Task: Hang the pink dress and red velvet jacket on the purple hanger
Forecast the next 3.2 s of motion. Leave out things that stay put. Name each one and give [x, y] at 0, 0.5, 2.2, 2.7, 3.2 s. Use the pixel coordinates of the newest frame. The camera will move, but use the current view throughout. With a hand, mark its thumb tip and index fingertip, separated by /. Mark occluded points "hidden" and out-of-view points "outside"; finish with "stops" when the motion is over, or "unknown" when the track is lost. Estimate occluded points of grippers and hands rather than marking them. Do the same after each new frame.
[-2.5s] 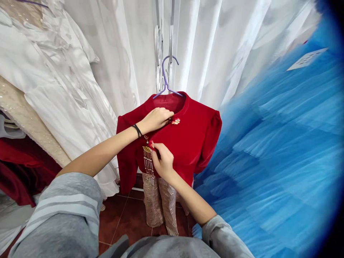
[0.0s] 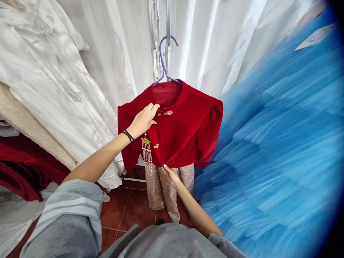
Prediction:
red velvet jacket: [172, 128] [167, 125] hidden hidden [172, 216]
pink brocade dress: [167, 186] [167, 186] [168, 156] [164, 154] [165, 154]
left hand: [154, 121]/[159, 108] [152, 124]/[135, 109] [144, 152]/[143, 154] [145, 151]/[144, 154] [120, 121]/[113, 110]
right hand: [163, 165]/[166, 166] [172, 130]/[186, 113] unknown

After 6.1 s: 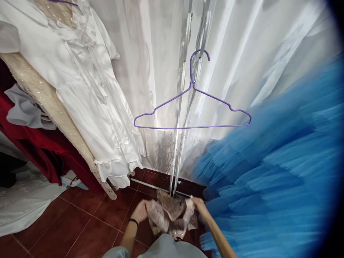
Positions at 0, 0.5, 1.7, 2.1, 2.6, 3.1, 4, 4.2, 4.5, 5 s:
red velvet jacket: [191, 221] [191, 221] [191, 221] [191, 221] [191, 221] [191, 221] hidden hidden hidden [182, 206]
pink brocade dress: [171, 215] [167, 183] [207, 164] [201, 166] [189, 170] [190, 168] [188, 161] stops
left hand: [150, 201]/[148, 199] [127, 141]/[121, 133] [148, 114]/[150, 110] [150, 117]/[151, 113] [154, 106]/[154, 111] [159, 103]/[157, 107] [153, 185]/[154, 187] unknown
right hand: [192, 196]/[195, 204] [213, 164]/[210, 159] [250, 103]/[253, 105] [240, 116]/[246, 120] [230, 118]/[225, 113] [228, 103]/[227, 110] [192, 204]/[189, 205] unknown

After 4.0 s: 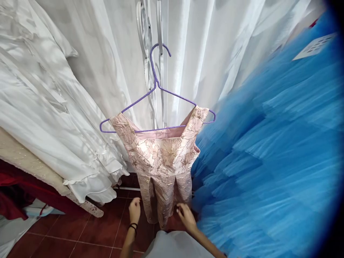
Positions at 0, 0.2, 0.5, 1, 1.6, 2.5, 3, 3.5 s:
red velvet jacket: hidden hidden hidden [170, 207] [192, 193] [171, 188] [147, 199] [76, 198]

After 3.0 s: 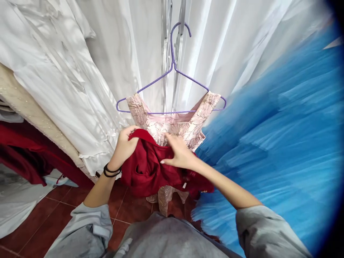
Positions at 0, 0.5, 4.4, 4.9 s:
red velvet jacket: [156, 168] [102, 154] [169, 116] [175, 117]
pink brocade dress: [172, 135] [172, 135] [172, 135] [183, 153]
left hand: [139, 136]/[144, 134] [47, 122]/[51, 114] [164, 86]/[160, 86] [209, 101]/[207, 103]
right hand: [164, 159]/[164, 134] [96, 113]/[90, 114] [239, 86]/[233, 85] unknown

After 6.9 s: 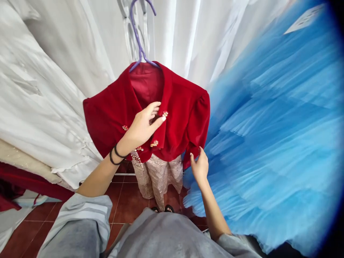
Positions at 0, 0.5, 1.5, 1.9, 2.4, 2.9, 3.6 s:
red velvet jacket: [153, 115] [153, 120] [155, 123] [154, 121] [153, 118] [151, 122] [152, 126]
left hand: [160, 116]/[162, 106] [134, 103]/[143, 107] [148, 97]/[154, 99] [146, 115]/[142, 104] [136, 105]/[133, 101] [137, 108]/[142, 105] [138, 90]/[139, 92]
right hand: [191, 152]/[197, 145] [152, 139]/[166, 121] [141, 139]/[137, 133] [133, 147]/[130, 135] [173, 159]/[167, 152] [165, 142]/[164, 140] [152, 90]/[150, 92]

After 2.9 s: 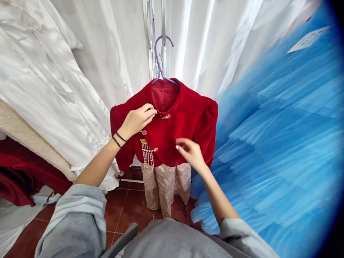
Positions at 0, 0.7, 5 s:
left hand: [154, 115]/[157, 112] [155, 100]/[155, 102] [109, 121]/[98, 107]
right hand: [176, 146]/[175, 145] [167, 100]/[164, 102] [193, 134]/[189, 133]

